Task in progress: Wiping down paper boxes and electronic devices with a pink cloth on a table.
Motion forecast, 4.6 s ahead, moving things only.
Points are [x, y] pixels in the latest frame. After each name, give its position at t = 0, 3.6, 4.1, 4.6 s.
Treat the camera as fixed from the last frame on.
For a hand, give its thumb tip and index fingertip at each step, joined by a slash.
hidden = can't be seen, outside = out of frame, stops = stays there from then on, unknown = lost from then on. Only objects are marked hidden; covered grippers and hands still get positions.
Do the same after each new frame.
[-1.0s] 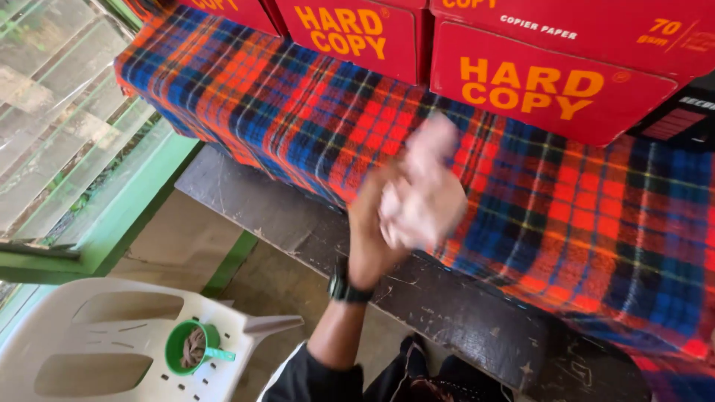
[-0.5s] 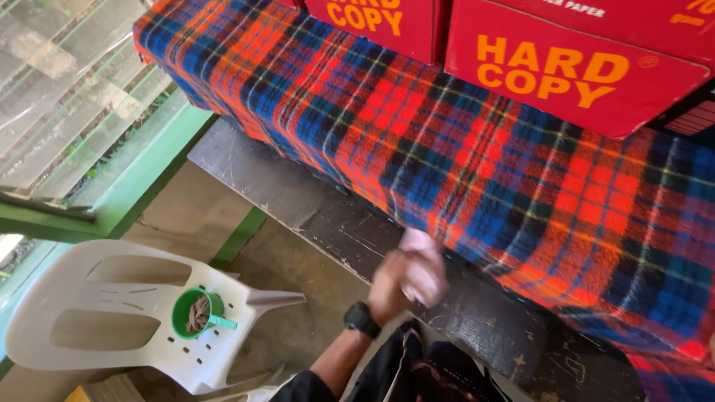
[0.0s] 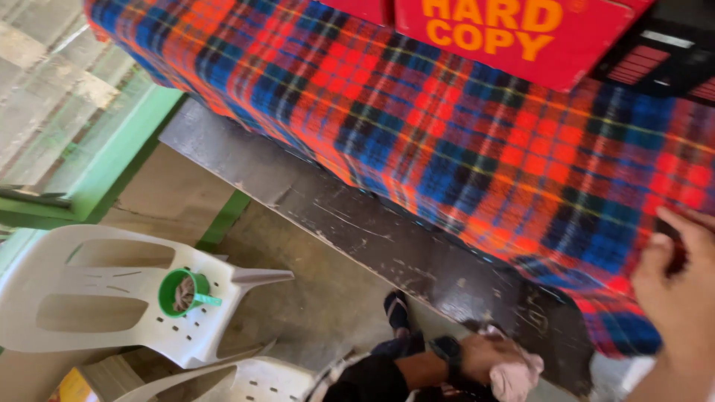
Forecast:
pink cloth: [512, 371] [357, 98] [376, 104] [425, 157]
left hand: [466, 292]/[459, 267] [339, 103]/[345, 72] [369, 124]/[374, 86] [406, 177]/[415, 132]

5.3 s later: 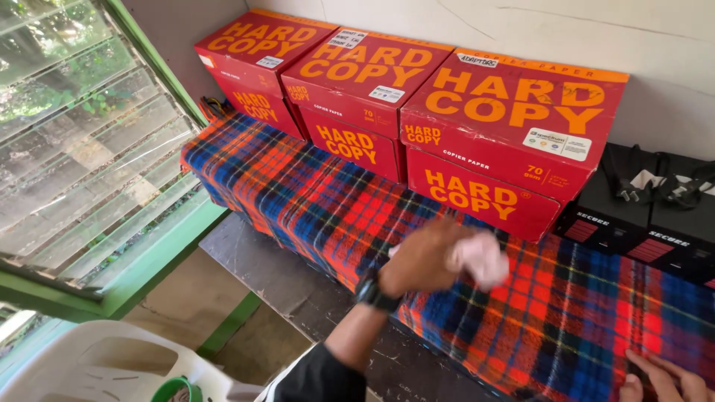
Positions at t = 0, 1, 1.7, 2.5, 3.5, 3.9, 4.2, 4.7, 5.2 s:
pink cloth: [478, 258] [556, 352] [578, 263] [567, 254] [460, 303] [437, 290] [569, 263] [585, 269] outside
left hand: [458, 273]/[479, 248] [532, 373]/[548, 329] [433, 246]/[416, 213] [424, 244]/[415, 217] [407, 236]/[403, 217] [408, 238]/[406, 219] [412, 241]/[409, 221] stops
right hand: [633, 372]/[639, 361] [668, 379]/[646, 358] [548, 276]/[571, 245] [554, 275]/[568, 251] [468, 301]/[460, 264] [449, 310]/[429, 278] [563, 287]/[561, 260] [592, 293]/[591, 254] outside

